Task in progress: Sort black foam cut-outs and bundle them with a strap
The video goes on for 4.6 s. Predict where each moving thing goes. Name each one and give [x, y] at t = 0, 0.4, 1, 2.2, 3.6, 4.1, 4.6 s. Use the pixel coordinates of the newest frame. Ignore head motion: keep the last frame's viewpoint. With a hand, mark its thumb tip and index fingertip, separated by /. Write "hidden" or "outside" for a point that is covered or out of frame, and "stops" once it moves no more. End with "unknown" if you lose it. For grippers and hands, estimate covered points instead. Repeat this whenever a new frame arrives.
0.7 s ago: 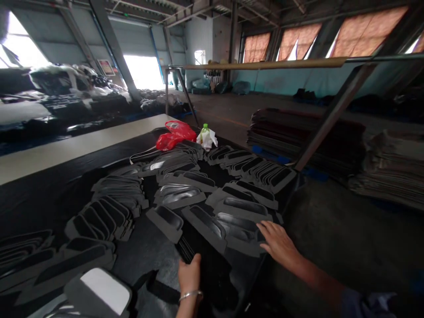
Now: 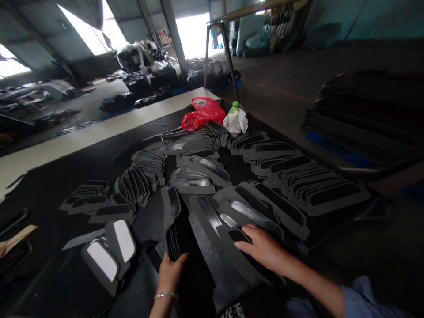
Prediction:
bundle of black foam cut-outs: [180, 249] [191, 237] [198, 228] [198, 236] [191, 246] [199, 240] [190, 238]
small pile of black foam cut-outs: [240, 247] [215, 235] hidden hidden hidden hidden hidden
small pile of black foam cut-outs: [255, 218] [255, 218] [255, 218] [238, 239] [213, 254] [211, 247] hidden
left hand: [186, 252]/[180, 248] [195, 242]/[191, 239] [207, 241]/[202, 237] [210, 247]/[203, 246] [199, 251]/[195, 247] [199, 248]/[199, 244] [199, 245]/[175, 242]
right hand: [237, 241]/[240, 243] [205, 223]/[210, 213] [201, 229]/[201, 246] [230, 241]/[233, 229] [216, 242]/[211, 242] [210, 261]/[212, 232] [203, 262]/[201, 239]

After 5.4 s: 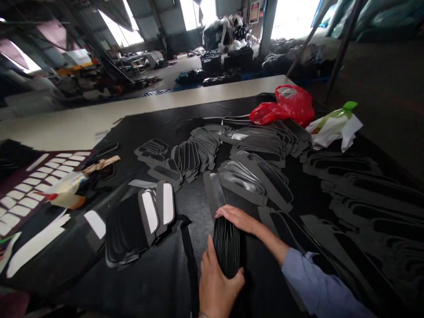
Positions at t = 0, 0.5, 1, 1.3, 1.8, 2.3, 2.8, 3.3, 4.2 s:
bundle of black foam cut-outs: [227, 246] [223, 246] [191, 237] [192, 239] [193, 254] [187, 256] [191, 252] [192, 247] [203, 248]
small pile of black foam cut-outs: [268, 179] [264, 172] [266, 180] [265, 184] [249, 233] [216, 257] [211, 253] hidden hidden
left hand: [233, 268]/[208, 238] [226, 266]/[204, 241] [196, 251]/[174, 238] [198, 252]/[176, 237] [200, 253]/[173, 238] [198, 254]/[172, 238] [206, 259]/[182, 225] [202, 261]/[180, 226] [214, 276]/[185, 232]
right hand: [222, 208]/[213, 215] [254, 180]/[264, 169] [255, 176]/[265, 167] [252, 177]/[257, 168] [236, 225]/[249, 212] [211, 260]/[211, 253] [198, 289]/[201, 271] [201, 210]/[199, 207] [219, 244]/[219, 243]

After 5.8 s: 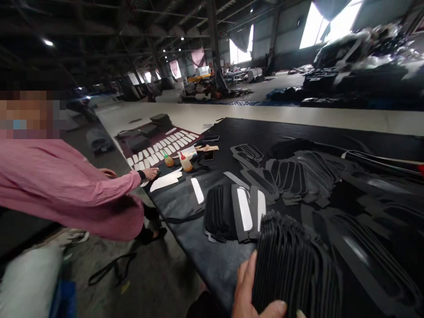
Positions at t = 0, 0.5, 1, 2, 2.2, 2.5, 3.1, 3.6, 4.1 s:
bundle of black foam cut-outs: [295, 269] [186, 211] [194, 209] [207, 200] [201, 195] [204, 197] [200, 195] [200, 199] [206, 196]
thick stack of black foam cut-outs: [227, 212] [227, 212] [227, 212] [227, 212] [227, 212] [227, 212] [227, 212] [239, 202] [240, 199]
left hand: [278, 308]/[257, 255] [177, 218]/[176, 215] [184, 214]/[183, 213] [201, 206]/[199, 208] unknown

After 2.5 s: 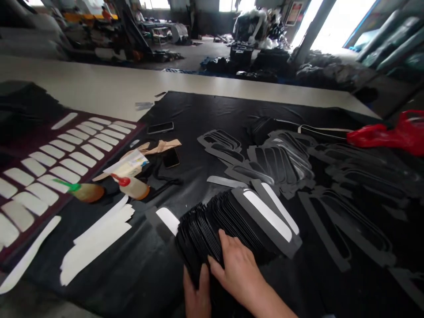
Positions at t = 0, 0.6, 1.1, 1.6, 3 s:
bundle of black foam cut-outs: [201, 243] [193, 246] [193, 249] [204, 242] [228, 234]
left hand: [208, 273]/[191, 261] [197, 259]/[176, 254] [202, 255]/[174, 256] [218, 243]/[180, 248] [227, 243]/[202, 225]
right hand: [214, 261]/[219, 233] [206, 298]/[207, 247] [228, 244]/[218, 225] [244, 237]/[227, 218] [266, 208]/[270, 199]

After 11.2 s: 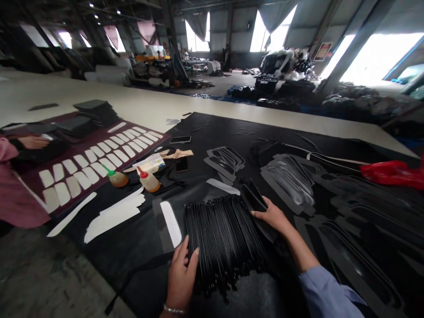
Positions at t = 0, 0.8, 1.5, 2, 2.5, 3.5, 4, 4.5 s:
bundle of black foam cut-outs: [222, 243] [223, 238] [222, 235] [224, 235] [226, 235] [226, 237] [199, 253] hidden
small pile of black foam cut-outs: [257, 203] [266, 209] [260, 211] [251, 214] [252, 209] hidden hidden hidden
black foam cut-out with grey border: hidden hidden [277, 206] [269, 207] [266, 207] [259, 206] [220, 241] [172, 253]
right hand: [254, 211]/[261, 197] [266, 209]/[283, 195] [274, 195]/[272, 204] [266, 198]/[264, 205] [246, 212]/[254, 197] [257, 206]/[265, 196] [229, 246]/[233, 231] [168, 244]/[178, 240]

